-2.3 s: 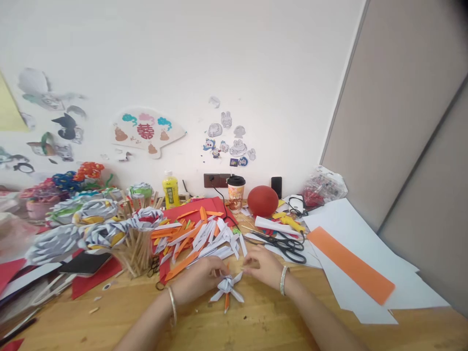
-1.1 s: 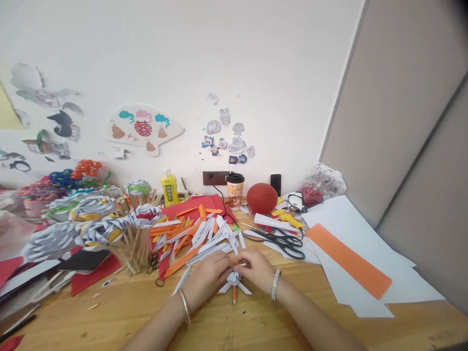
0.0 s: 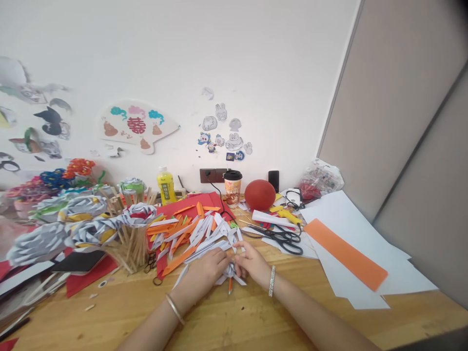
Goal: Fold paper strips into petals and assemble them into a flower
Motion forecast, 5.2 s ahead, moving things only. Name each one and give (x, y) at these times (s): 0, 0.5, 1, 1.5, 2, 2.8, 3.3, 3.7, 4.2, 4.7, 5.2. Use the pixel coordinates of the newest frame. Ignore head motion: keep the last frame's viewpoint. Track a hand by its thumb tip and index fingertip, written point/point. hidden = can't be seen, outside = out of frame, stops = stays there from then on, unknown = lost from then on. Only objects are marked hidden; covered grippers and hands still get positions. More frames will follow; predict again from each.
left hand: (225, 268)/(231, 268) (224, 268)/(229, 270) (228, 268)/(232, 271) (230, 262)/(236, 261) (232, 261)/(238, 259) (231, 260)/(234, 266) stops
right hand: (231, 256)/(232, 252) (234, 259)/(230, 254) (236, 260)/(231, 260) (247, 248)/(242, 246) (243, 252)/(241, 255) (235, 261)/(234, 265) (235, 261)/(234, 265) (235, 262)/(234, 265) (235, 261)/(234, 265) (234, 260)/(233, 264) (237, 257)/(235, 261)

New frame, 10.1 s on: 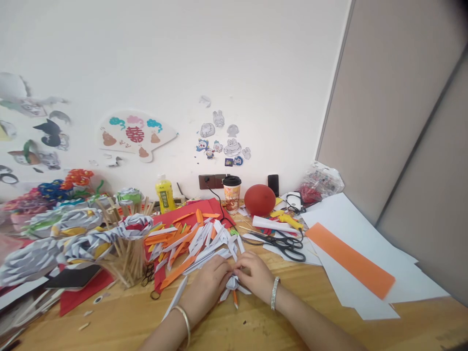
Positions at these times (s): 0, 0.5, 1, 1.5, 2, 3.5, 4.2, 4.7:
left hand: (231, 271)/(233, 277) (232, 272)/(233, 278) (231, 271)/(233, 278) (221, 268)/(222, 273) (225, 265)/(221, 266) (230, 266)/(228, 271) (227, 260)/(223, 267) (227, 260)/(223, 267)
right hand: (235, 270)/(232, 275) (235, 270)/(233, 275) (235, 271)/(233, 276) (236, 271)/(229, 275) (237, 271)/(227, 276) (235, 274)/(227, 281) (235, 273)/(228, 282) (234, 275)/(223, 282)

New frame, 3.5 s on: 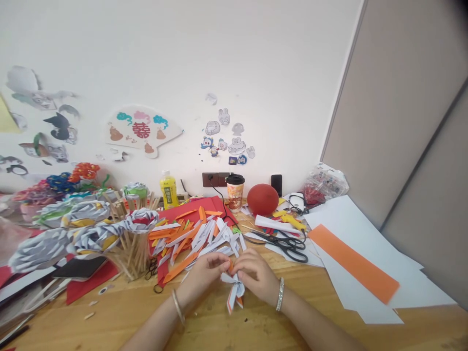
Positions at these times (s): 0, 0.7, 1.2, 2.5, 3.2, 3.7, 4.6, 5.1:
white and orange folded paper flower: (237, 285) (236, 283) (232, 284) (227, 274) (229, 267) (229, 261) (233, 285) (231, 284)
left hand: (233, 263)/(230, 268) (230, 257)/(225, 264) (229, 257)/(225, 264) (227, 260)/(230, 254) (229, 260)/(235, 252) (224, 265)/(228, 257) (232, 270)/(227, 273) (229, 280)/(227, 272)
right hand: (238, 272)/(230, 277) (238, 271)/(231, 279) (237, 272)/(225, 279) (243, 255)/(235, 259) (233, 256)/(232, 263) (233, 259)/(231, 266) (230, 271)/(235, 267) (232, 274)/(231, 268)

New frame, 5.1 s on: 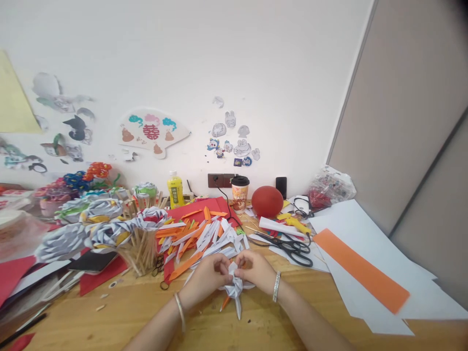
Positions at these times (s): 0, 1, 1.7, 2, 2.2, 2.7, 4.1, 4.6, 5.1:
white and orange folded paper flower: (235, 284) (230, 280) (228, 282) (226, 280) (227, 281) (230, 271) (236, 275) stops
left hand: (233, 281)/(231, 272) (233, 264)/(228, 270) (231, 261)/(225, 266) (231, 261)/(224, 267) (232, 262)/(224, 266) (226, 252)/(224, 255) (235, 269)/(235, 269) (233, 268)/(235, 272) (232, 267)/(235, 264)
right hand: (236, 274)/(236, 268) (233, 270)/(228, 270) (230, 274)/(222, 275) (229, 276)/(221, 275) (228, 281)/(220, 272) (245, 253)/(240, 250) (237, 264)/(234, 266) (235, 267)/(232, 269) (238, 263)/(237, 272)

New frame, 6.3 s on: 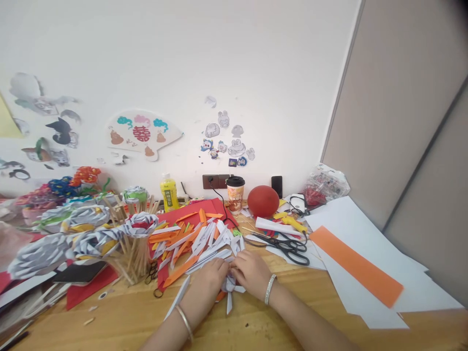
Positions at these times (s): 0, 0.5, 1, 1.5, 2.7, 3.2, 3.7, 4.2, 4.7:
left hand: (223, 276)/(231, 278) (227, 270)/(227, 274) (229, 273)/(233, 272) (226, 268)/(226, 276) (226, 268)/(225, 277) (231, 271)/(226, 274) (229, 270)/(230, 271) stops
right hand: (232, 268)/(232, 272) (233, 266)/(233, 270) (236, 268)/(233, 274) (232, 266)/(233, 269) (228, 269)/(227, 271) (227, 270)/(228, 274) (229, 270)/(229, 274) (228, 268)/(227, 271) (235, 260)/(234, 261)

